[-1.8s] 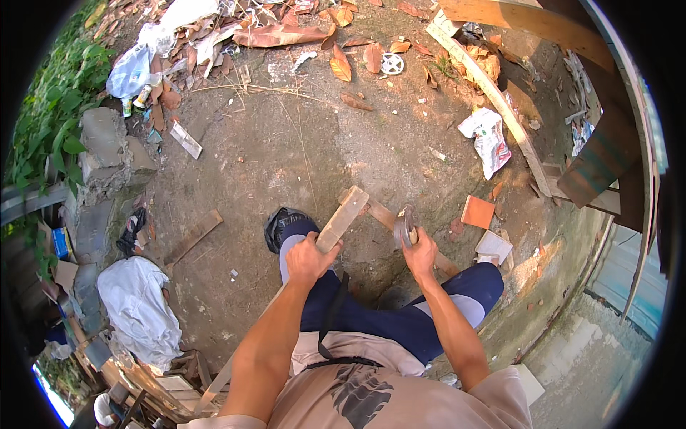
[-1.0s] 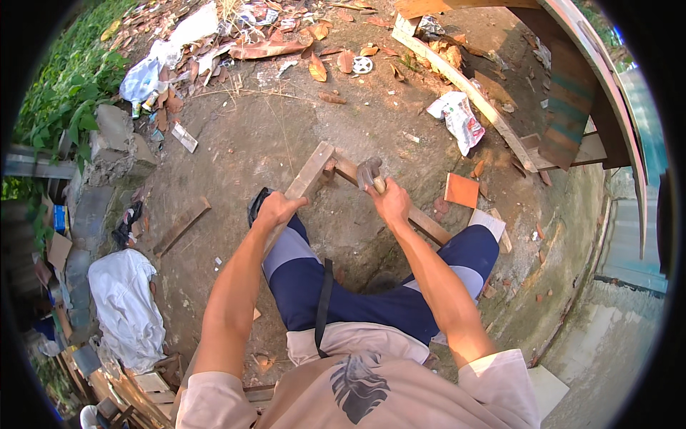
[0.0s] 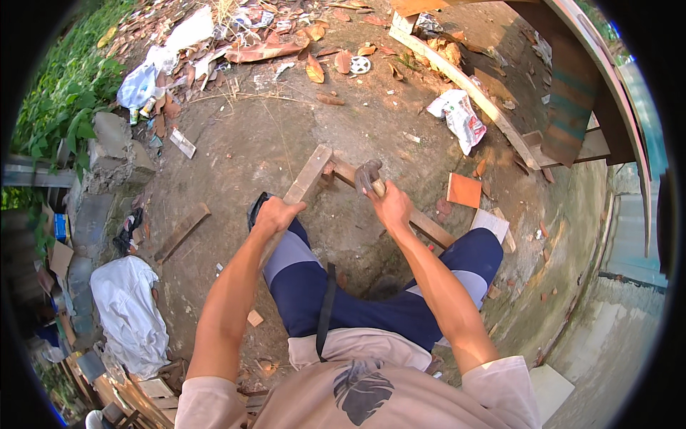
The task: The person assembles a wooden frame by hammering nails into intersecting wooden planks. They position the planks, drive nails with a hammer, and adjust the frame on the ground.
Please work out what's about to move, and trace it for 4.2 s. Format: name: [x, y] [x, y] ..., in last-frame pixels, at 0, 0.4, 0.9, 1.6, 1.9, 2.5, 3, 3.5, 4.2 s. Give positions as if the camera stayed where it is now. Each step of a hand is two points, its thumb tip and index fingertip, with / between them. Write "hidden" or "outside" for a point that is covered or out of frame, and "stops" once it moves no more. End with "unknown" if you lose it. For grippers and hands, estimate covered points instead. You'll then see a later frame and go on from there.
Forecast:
long wooden rail joined to a leg frame: [296, 191] [294, 192] [295, 193] [315, 161] [323, 158] [318, 155] [294, 190] [299, 189] [262, 237]
left hand: [304, 207]/[283, 215] [303, 206]/[281, 213] [303, 208]/[280, 215] [329, 159]/[305, 149] [328, 158]/[307, 150] [331, 158]/[309, 147] [312, 201]/[283, 204] [312, 202]/[287, 208] [296, 200]/[275, 204]

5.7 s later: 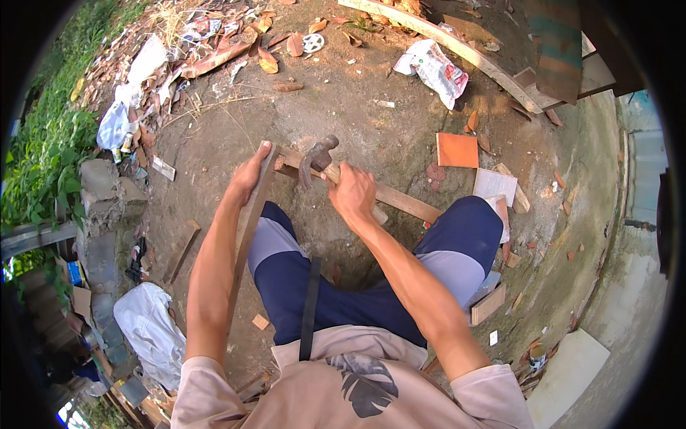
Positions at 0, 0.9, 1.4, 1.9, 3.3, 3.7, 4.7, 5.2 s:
claw hammer: [328, 167] [336, 166] [340, 168] [340, 171] [352, 170] [355, 176] [352, 360] [340, 405]
long wooden rail joined to a leg frame: [247, 225] [269, 217] [279, 216] [280, 222] [301, 175] [303, 193] [265, 319] [265, 319]
left hand: [267, 145]/[272, 171] [275, 144]/[270, 170] [278, 145]/[267, 173] [279, 146]/[268, 175] [267, 179]/[259, 201] [268, 185]/[261, 202] [312, 421]/[315, 413] outside
right hand: [327, 180]/[341, 177] [331, 175]/[349, 175] [333, 177]/[351, 177] [337, 180]/[349, 176] [343, 177]/[358, 178] [343, 187]/[358, 186] [358, 381]/[377, 364] [341, 415]/[352, 406]

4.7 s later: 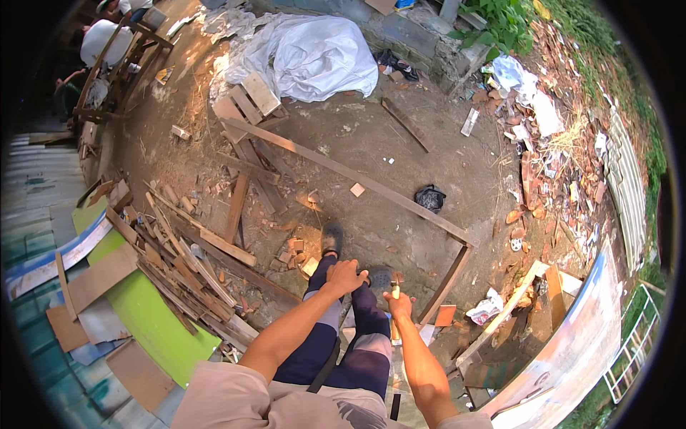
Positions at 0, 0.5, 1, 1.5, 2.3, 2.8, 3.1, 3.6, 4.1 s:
claw hammer: [394, 290] [352, 279] [275, 218] [242, 171] [190, 151] [189, 160] [187, 162] [221, 146] [236, 144]
long wooden rail joined to a leg frame: [359, 179] [359, 179] [359, 179] [359, 179] [359, 179] [359, 179] [359, 179] [359, 179] [317, 193]
left hand: [363, 277]/[352, 269] [269, 277]/[260, 267] [234, 206]/[234, 225] [210, 168]/[211, 179] [204, 115]/[201, 120] [199, 118]/[202, 117] [205, 100]/[203, 112] [242, 107]/[243, 106] [246, 102]/[249, 102]
right hand: [383, 293]/[389, 300] [339, 279]/[346, 284] [261, 214]/[263, 220] [232, 168]/[233, 176] [190, 143]/[188, 147] [188, 151]/[184, 155] [186, 153]/[184, 157] [224, 130]/[222, 141] [236, 131]/[236, 137]

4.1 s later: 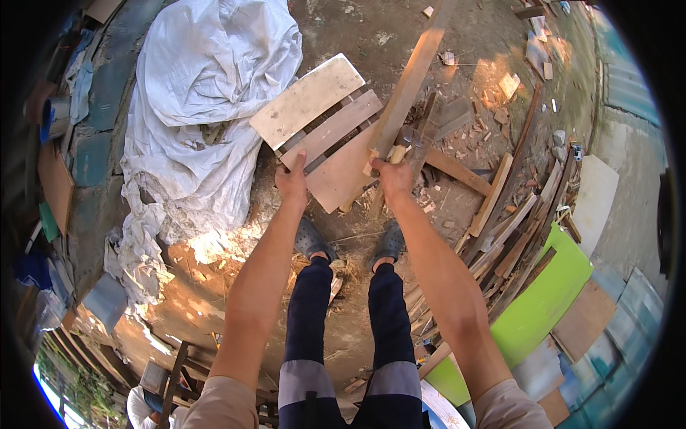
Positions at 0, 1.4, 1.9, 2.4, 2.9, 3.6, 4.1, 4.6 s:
claw hammer: [396, 157] [390, 154] [391, 152] [409, 172] [438, 224] [427, 178] [422, 216] [422, 216]
long wooden rail joined to a leg frame: [413, 75] [410, 58] [407, 61] [401, 56] [410, 45] [404, 32] [400, 44] [397, 53]
small slatted wooden stool: [327, 131] [260, 212] [268, 213] stops
H-shaped wooden leg frame: [458, 172] [458, 172] [458, 172] [458, 172] [458, 172] [458, 172] [455, 171] [443, 173]
left hand: [304, 153]/[295, 159] [223, 233]/[225, 244] [346, 163]/[340, 158] [381, 156]/[357, 156] [371, 163]/[355, 153] [369, 150]/[349, 159] [364, 154]/[351, 155] [369, 154]/[354, 150]
right hand: [370, 160]/[378, 163] [361, 160]/[370, 164] [361, 157]/[368, 164] [385, 173]/[387, 178] [425, 228]/[433, 234] [428, 192]/[430, 187] [437, 163]/[452, 147] [434, 177]/[443, 155]

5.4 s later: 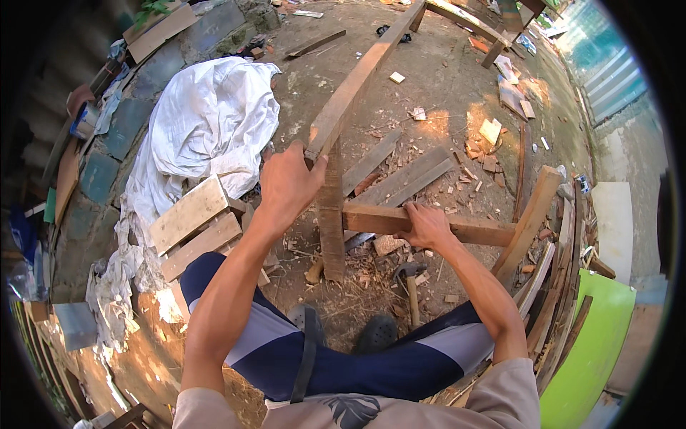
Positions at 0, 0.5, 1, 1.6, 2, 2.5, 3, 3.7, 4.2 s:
H-shaped wooden leg frame: [427, 225] [404, 227] [402, 215] [405, 218] [403, 213] [409, 214] [407, 216] [393, 213] [386, 217]
left hand: [324, 160]/[302, 161] [334, 125]/[309, 127] [327, 159]/[305, 159] [322, 184]/[300, 184] [315, 196]/[295, 192] [318, 192]/[287, 197] [324, 92]/[303, 90] [352, 142]/[341, 160] [342, 128]/[339, 143]
right hand: [397, 238]/[410, 212] [371, 237]/[387, 212] [369, 212]/[383, 182] [373, 220]/[384, 195] [369, 217]/[378, 194] [374, 222]/[394, 201] [372, 219]/[388, 201] [372, 204]/[387, 218] [399, 204]/[387, 207]

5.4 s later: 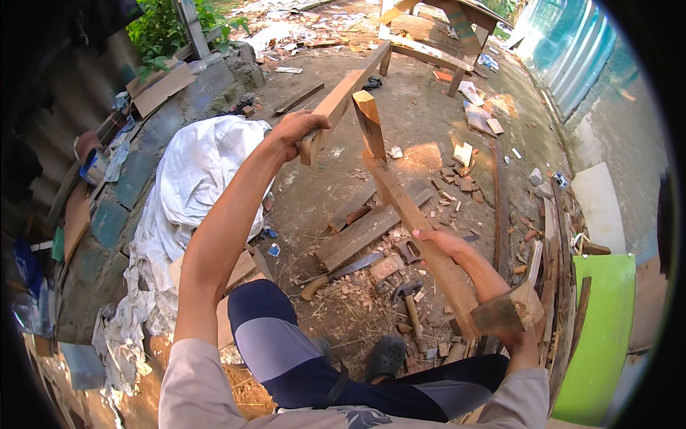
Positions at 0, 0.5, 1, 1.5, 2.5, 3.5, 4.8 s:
long wooden rail joined to a leg frame: [348, 88] [347, 91] [349, 104] [349, 125] [345, 131] [343, 131] [336, 135]
H-shaped wooden leg frame: [422, 234] [416, 231] [385, 237] [393, 246] [391, 249] [384, 254] [381, 251]
left hand: [329, 124]/[324, 121] [331, 133]/[324, 126] [327, 168]/[313, 155] [327, 210]/[312, 200] [319, 225]/[304, 228] [311, 229]/[296, 234] [303, 222]/[290, 229]
right hand: [414, 232]/[418, 232] [415, 250]/[424, 221] [385, 252]/[388, 227] [392, 260]/[389, 241] [380, 258]/[390, 242] [381, 265]/[390, 251] [378, 261]/[386, 245]

